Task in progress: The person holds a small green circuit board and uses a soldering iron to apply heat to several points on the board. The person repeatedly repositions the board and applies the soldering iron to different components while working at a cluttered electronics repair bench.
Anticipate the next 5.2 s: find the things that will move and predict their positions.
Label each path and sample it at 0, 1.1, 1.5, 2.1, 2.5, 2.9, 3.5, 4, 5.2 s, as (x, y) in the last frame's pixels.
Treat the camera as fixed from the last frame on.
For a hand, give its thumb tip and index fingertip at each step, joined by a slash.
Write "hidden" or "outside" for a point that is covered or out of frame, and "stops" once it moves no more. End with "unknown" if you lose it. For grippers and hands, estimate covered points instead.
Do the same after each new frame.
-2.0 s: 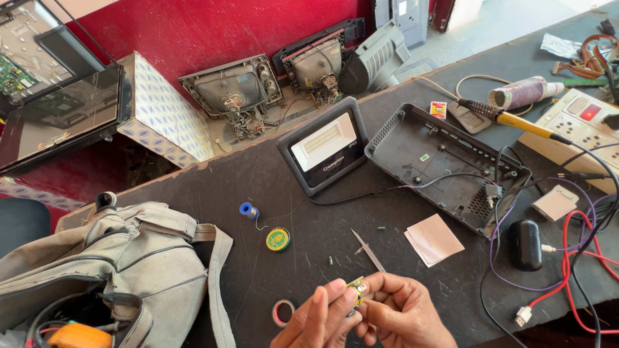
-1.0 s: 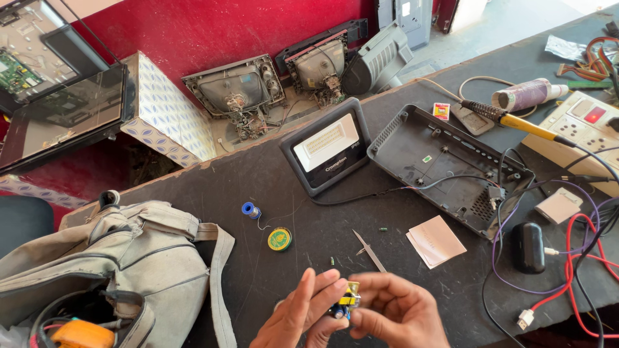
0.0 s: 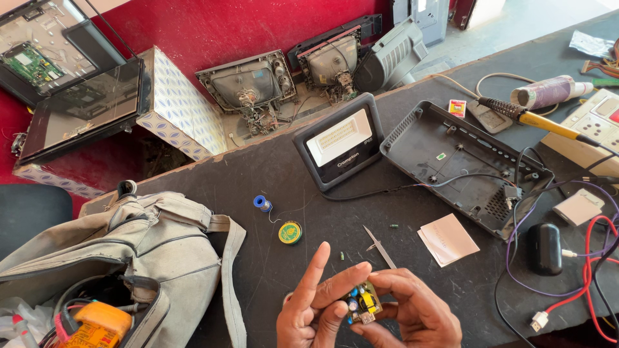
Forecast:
left hand: (338, 301)/(324, 248) (336, 294)/(313, 244) (335, 293)/(304, 243) (334, 296)/(302, 245) (334, 294)/(301, 244) (333, 293)/(300, 243) (332, 292)/(299, 242) (335, 293)/(295, 242) (346, 306)/(355, 285)

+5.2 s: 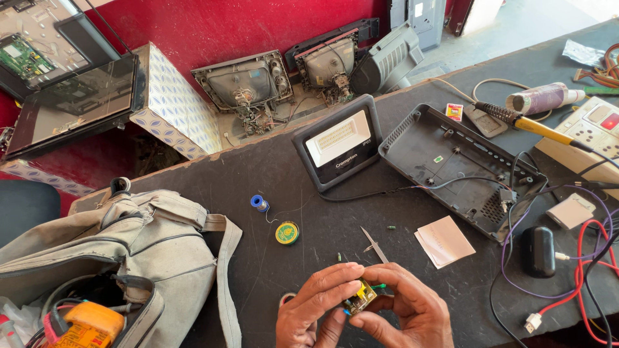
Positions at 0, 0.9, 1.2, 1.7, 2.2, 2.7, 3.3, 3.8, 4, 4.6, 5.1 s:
small green circuit board: (359, 297) (351, 284) (348, 282) (329, 293) (301, 273) (285, 280) (276, 276) (268, 273) (266, 271) (275, 287) (303, 280)
yellow-handled soldering iron: (527, 124) (527, 124) (527, 124) (527, 124) (527, 124) (533, 127) (352, 205) (304, 238) (296, 238) (294, 238) (370, 258)
round green and yellow flux tin lid: (286, 232) (286, 232) (286, 232) (286, 232) (286, 232) (286, 232) (276, 232) (265, 250) (300, 261) stops
left hand: (346, 307)/(356, 286) (338, 288)/(344, 263) (335, 282)/(342, 261) (313, 303)/(323, 273) (287, 282)/(293, 264) (270, 284)/(280, 268) (295, 238)/(272, 234) (263, 248)/(277, 261) (274, 254)/(278, 269) (294, 288)/(276, 268) (313, 286)/(294, 264)
right hand: (355, 314)/(363, 273) (371, 287)/(364, 278) (370, 285)/(362, 273) (446, 235)/(437, 221) (573, 128)/(563, 131) (606, 152)/(593, 153) (441, 217)/(460, 213) (348, 251)/(351, 239) (332, 251)/(336, 239) (448, 232)/(449, 229) (446, 255)/(449, 249)

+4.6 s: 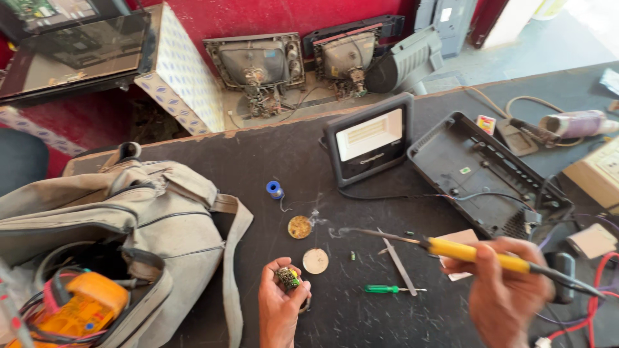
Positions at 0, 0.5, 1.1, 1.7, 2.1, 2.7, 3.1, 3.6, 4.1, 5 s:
small green circuit board: (288, 279) (322, 277) (350, 276) (364, 277) stops
yellow-handled soldering iron: (445, 248) (515, 280) (500, 325) (493, 333) (485, 335) (455, 343) (449, 343) (439, 346) (451, 339) outside
left hand: (308, 283)/(290, 260) (333, 284)/(313, 259) (361, 290)/(338, 258) (371, 290)/(355, 261) (368, 288)/(354, 262) stops
right hand: (490, 249)/(490, 246) (490, 273)/(493, 267) (536, 322)/(503, 314) (528, 346)/(492, 334) (515, 345)/(488, 339) (486, 344)/(467, 345) (476, 343)/(459, 347) (468, 345)/(451, 347) (476, 342)/(461, 347) outside

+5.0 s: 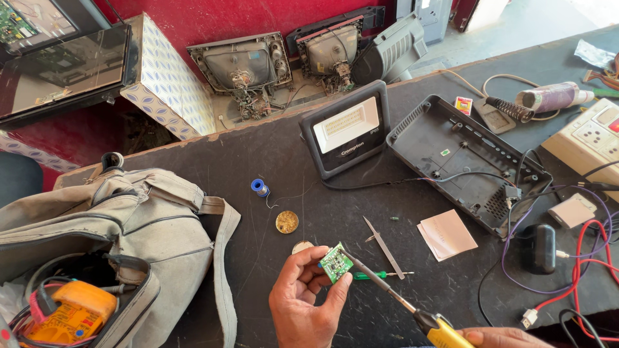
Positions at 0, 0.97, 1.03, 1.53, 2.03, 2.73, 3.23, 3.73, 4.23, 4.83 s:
small green circuit board: (336, 263) (335, 263) (335, 263) (333, 264) (334, 265) (335, 264) (332, 263) (319, 247) (312, 255) (325, 244)
yellow-handled soldering iron: (436, 330) (432, 332) (432, 334) (427, 335) (425, 336) (422, 337) (429, 332) (515, 285) (428, 262) (417, 273)
left hand: (346, 276)/(326, 249) (345, 276)/(325, 251) (344, 276)/(325, 251) (344, 276)/(325, 252) (345, 277)/(325, 251) (345, 277)/(326, 252) (343, 275)/(324, 250) (330, 258)/(311, 236) (323, 263)/(307, 244) (334, 254)/(320, 232)
right hand: (473, 328)/(456, 333) (472, 341)/(450, 334) (471, 343)/(449, 335) (464, 342)/(444, 339) unknown

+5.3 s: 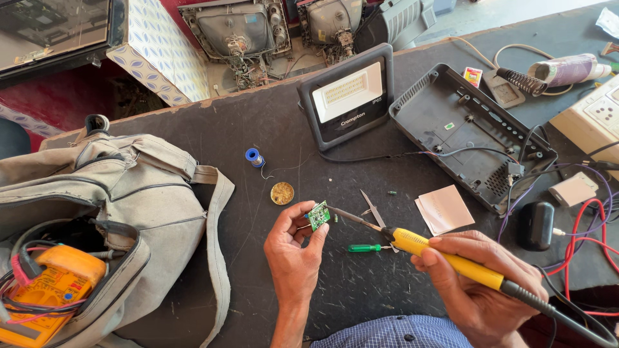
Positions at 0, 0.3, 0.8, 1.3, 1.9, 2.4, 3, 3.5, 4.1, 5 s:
small green circuit board: (318, 216) (318, 215) (319, 215) (319, 216) (319, 216) (321, 212) (322, 211) (322, 211) (321, 211) (284, 225)
yellow-handled soldering iron: (409, 242) (405, 243) (399, 247) (394, 251) (393, 257) (395, 255) (391, 255) (390, 252) (389, 257) (361, 226)
left hand: (326, 225)/(315, 204) (326, 225)/(315, 204) (325, 224)/(315, 204) (327, 224)/(315, 204) (329, 225)/(316, 205) (331, 221)/(318, 201) (330, 221)/(317, 200) (332, 220)/(318, 200) (332, 221)/(317, 199) (290, 231)/(275, 214)
right hand: (434, 244)/(440, 235) (419, 249)/(431, 237) (407, 262)/(416, 250) (403, 268)/(410, 256) (402, 280)/(408, 274) (399, 279)/(408, 268) (400, 277)/(404, 272) (400, 274)/(403, 270) (397, 280)/(400, 275) (371, 239)/(373, 227)

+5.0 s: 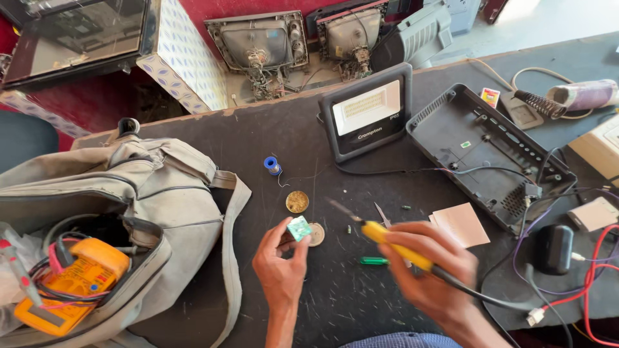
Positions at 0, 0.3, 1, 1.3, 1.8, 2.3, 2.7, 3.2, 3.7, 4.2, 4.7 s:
small green circuit board: (299, 228) (285, 228) (311, 209) (317, 209) (318, 210) (318, 210) (321, 201) (327, 202) (331, 200) (335, 200) (337, 201)
yellow-handled soldering iron: (377, 233) (334, 225) (371, 219) (374, 217) (370, 218) (371, 218) (383, 216) (427, 209) (417, 225) stops
left hand: (304, 235)/(291, 217) (291, 236)/(278, 218) (315, 219)/(307, 201) (321, 220)/(312, 198) (321, 220)/(314, 199) (321, 221)/(315, 199) (322, 211)/(320, 190) (323, 211)/(328, 196) (334, 212)/(330, 186) (338, 211)/(335, 186) (340, 212)/(336, 186)
right hand: (386, 247)/(390, 235) (337, 236)/(336, 225) (376, 224)/(382, 213) (377, 222)/(382, 213) (373, 225)/(377, 214) (372, 225)/(377, 216) (391, 222)/(397, 212) (437, 213)/(442, 203) (437, 229)/(441, 221) stops

